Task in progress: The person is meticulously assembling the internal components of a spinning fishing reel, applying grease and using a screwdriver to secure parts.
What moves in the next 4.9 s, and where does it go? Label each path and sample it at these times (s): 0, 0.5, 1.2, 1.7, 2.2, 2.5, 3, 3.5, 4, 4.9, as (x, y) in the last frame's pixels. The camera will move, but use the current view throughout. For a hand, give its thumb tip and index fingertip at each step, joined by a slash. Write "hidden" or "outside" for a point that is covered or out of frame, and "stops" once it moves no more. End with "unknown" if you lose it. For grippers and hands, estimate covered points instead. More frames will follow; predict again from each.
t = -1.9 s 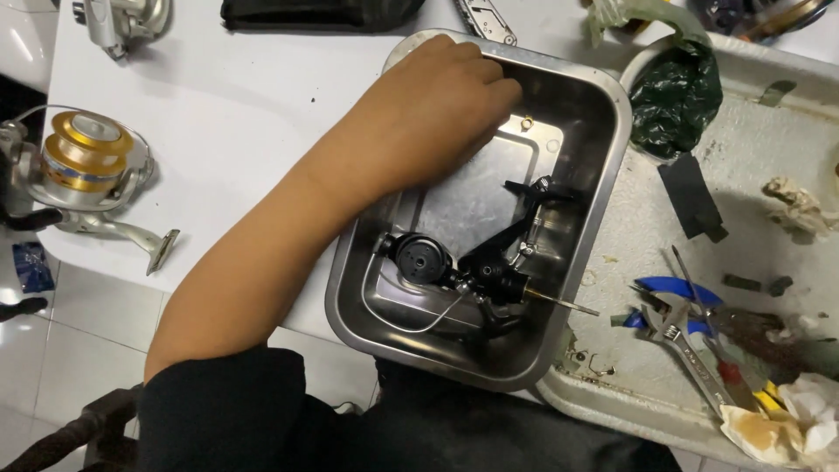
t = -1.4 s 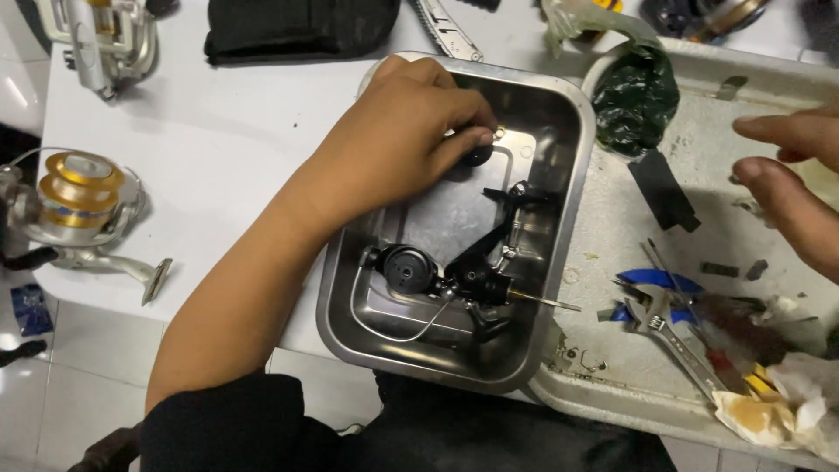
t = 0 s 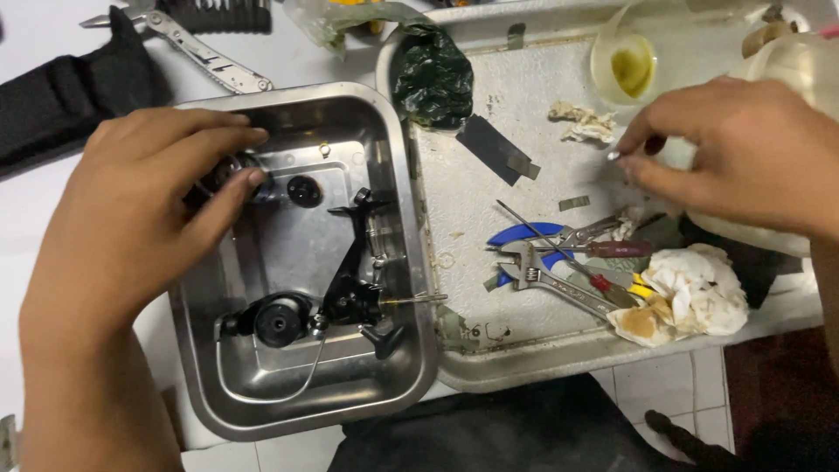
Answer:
black reel rotor with wire bail: (279, 323) (279, 323) (279, 323) (279, 323) (279, 323) (277, 318) (298, 318) (323, 266) (395, 172) (404, 200)
small flat metal plate: (613, 156) (658, 103) (336, 155) (331, 155) (414, 130) (392, 151) hidden hidden hidden (460, 131)
left hand: (250, 176)/(254, 140) (246, 204)/(237, 137) (234, 215)/(239, 164) (198, 201)/(199, 141) (294, 402)/(183, 308) (329, 382)/(190, 305) (328, 375)/(175, 304) (331, 365)/(191, 232) (347, 192)/(350, 88) (357, 184)/(403, 135)
right hand: (629, 168)/(632, 156) (661, 103)/(654, 83) (344, 159)/(323, 137) (342, 154)/(320, 137) (425, 139)/(393, 107) (396, 142)/(379, 146) (260, 308)/(284, 294) (302, 253)/(345, 244) (407, 144)/(458, 172) (479, 130)/(446, 123)

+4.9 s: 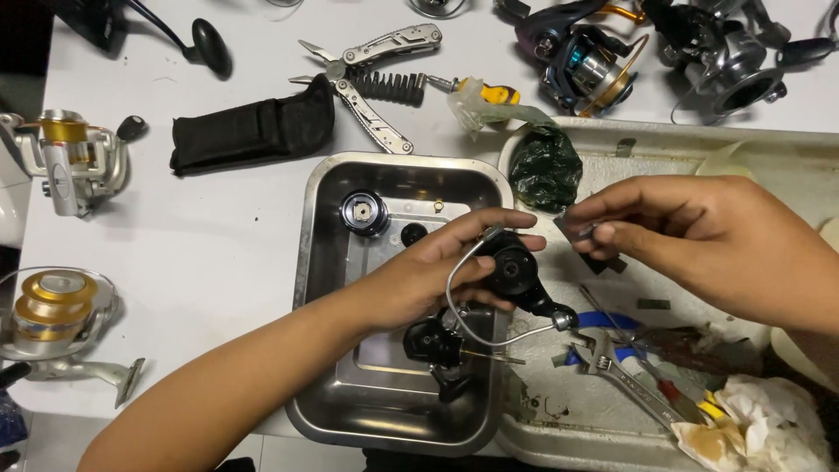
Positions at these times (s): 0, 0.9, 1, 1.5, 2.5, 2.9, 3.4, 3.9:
black reel rotor with wire bail: (513, 273) (513, 274) (514, 274) (512, 273) (515, 298) (517, 309) (519, 317) (510, 302)
small flat metal plate: (579, 231) (553, 252) (546, 255) (507, 258) (511, 274) (510, 284) (509, 293) (506, 276)
left hand: (496, 259)/(532, 224) (496, 261)/(533, 228) (496, 261)/(534, 227) (498, 257)/(532, 225) (512, 282)/(540, 249) (509, 299)/(540, 247) (511, 303)/(544, 261) (505, 276)/(539, 263)
right hand: (599, 236)/(567, 221) (568, 262)/(544, 239) (554, 264)/(533, 248) (523, 268)/(520, 242) (526, 280)/(520, 263) (528, 288)/(529, 279) (529, 296)/(527, 287) (524, 280)/(516, 267)

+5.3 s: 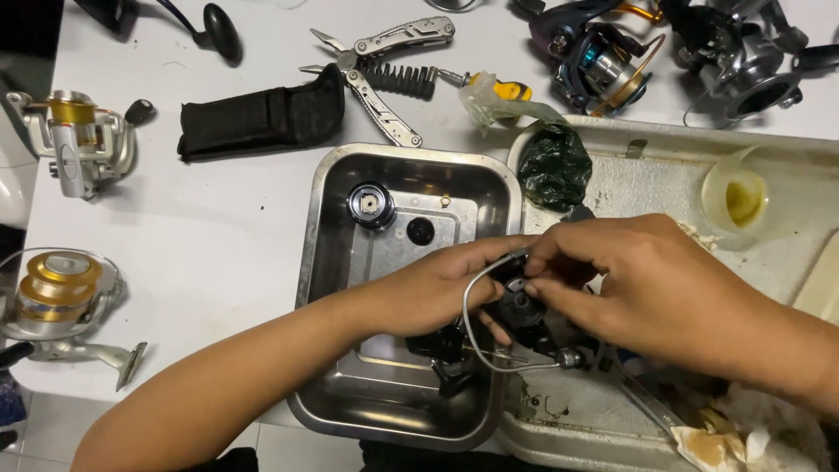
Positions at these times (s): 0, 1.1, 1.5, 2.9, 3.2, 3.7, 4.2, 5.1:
small flat metal plate: (516, 283) (516, 276) (521, 281) hidden (558, 284) (599, 275) hidden hidden
left hand: (511, 288)/(544, 238) (506, 279)/(533, 226) (511, 282)/(538, 225) (511, 293)/(542, 232) (515, 300)/(548, 239) stops
right hand: (536, 292)/(533, 276) (528, 279)/(569, 265) (542, 295)/(545, 277) (551, 299)/(546, 279) (571, 293)/(579, 276) (602, 284)/(600, 265) (570, 328)/(558, 307) (619, 298)/(580, 287)

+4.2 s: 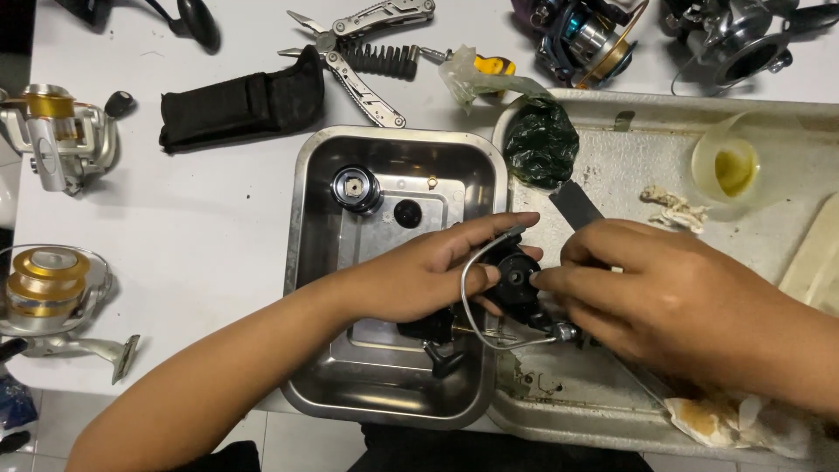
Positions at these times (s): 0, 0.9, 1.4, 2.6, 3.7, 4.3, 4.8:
small flat metal plate: hidden hidden (601, 234) (541, 270) (509, 281) (514, 286) (513, 275)
right hand: (558, 298)/(546, 278) (608, 268)/(568, 258) (599, 249)/(600, 228) (557, 276)/(536, 256) (525, 290)/(523, 276) (531, 294)/(526, 282) (533, 286)/(528, 275)

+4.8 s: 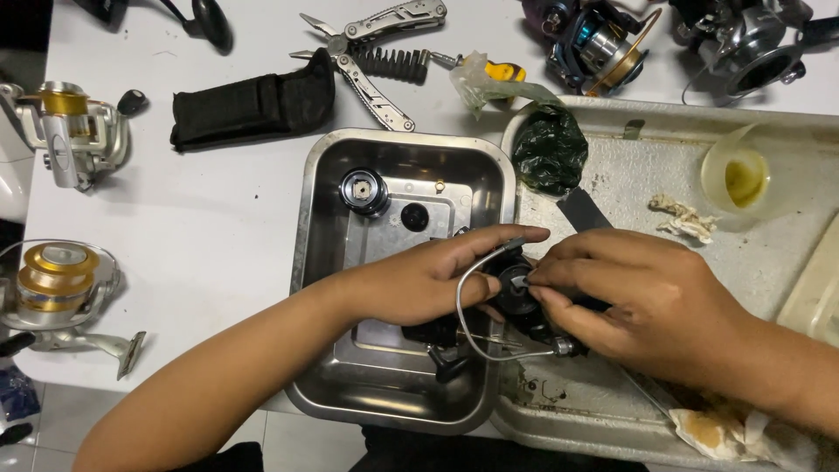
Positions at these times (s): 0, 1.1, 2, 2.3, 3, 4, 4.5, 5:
small flat metal plate: (519, 281) (511, 277) (504, 276) (504, 271) (508, 268) hidden hidden (520, 278)
left hand: (500, 283)/(539, 230) (498, 288)/(543, 221) (501, 283)/(534, 215) (499, 272)/(528, 214) (502, 268)/(531, 216) (514, 274)/(537, 218) (515, 276)/(540, 219) (519, 287)/(544, 220)
right hand: (539, 292)/(534, 281) (528, 285)/(521, 270) (518, 284)/(513, 273) (523, 274)/(513, 273) (535, 282)/(519, 270) (549, 274)/(550, 264) (536, 282)/(537, 268) (536, 286)/(554, 280)

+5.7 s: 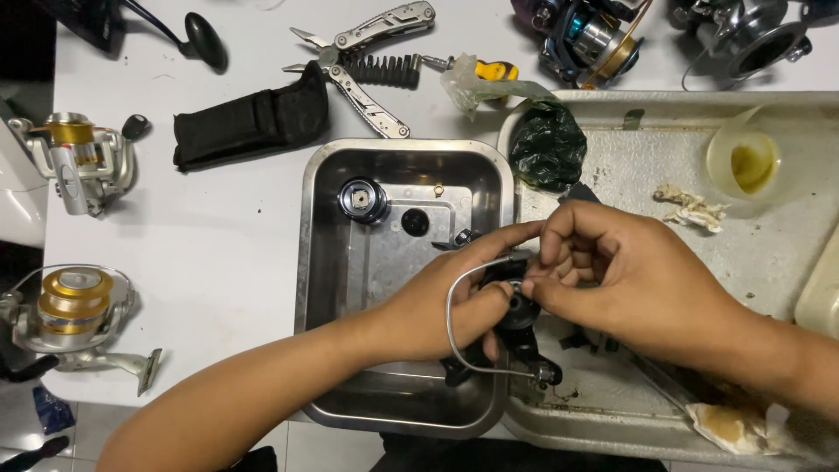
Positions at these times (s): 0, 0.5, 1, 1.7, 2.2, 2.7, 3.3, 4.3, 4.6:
black reel rotor with wire bail: (515, 313) (508, 309) (508, 301) (512, 313) (513, 322) (516, 319) (516, 326) (506, 312) (477, 281)
left hand: (504, 291)/(542, 225) (504, 288)/(537, 235) (498, 272)/(540, 239) (507, 290)/(541, 226) (502, 304)/(547, 246) (512, 303)/(555, 278) (530, 299)/(560, 256) (504, 320)/(535, 212) (464, 287)/(504, 167)
right hand: (529, 287)/(546, 271) (525, 287)/(551, 270) (524, 280)/(535, 269) (530, 291)/(542, 284) (537, 303)/(538, 298) (538, 300)/(533, 301) (538, 307)/(533, 300) (520, 292)/(520, 243) (495, 269)/(492, 205)

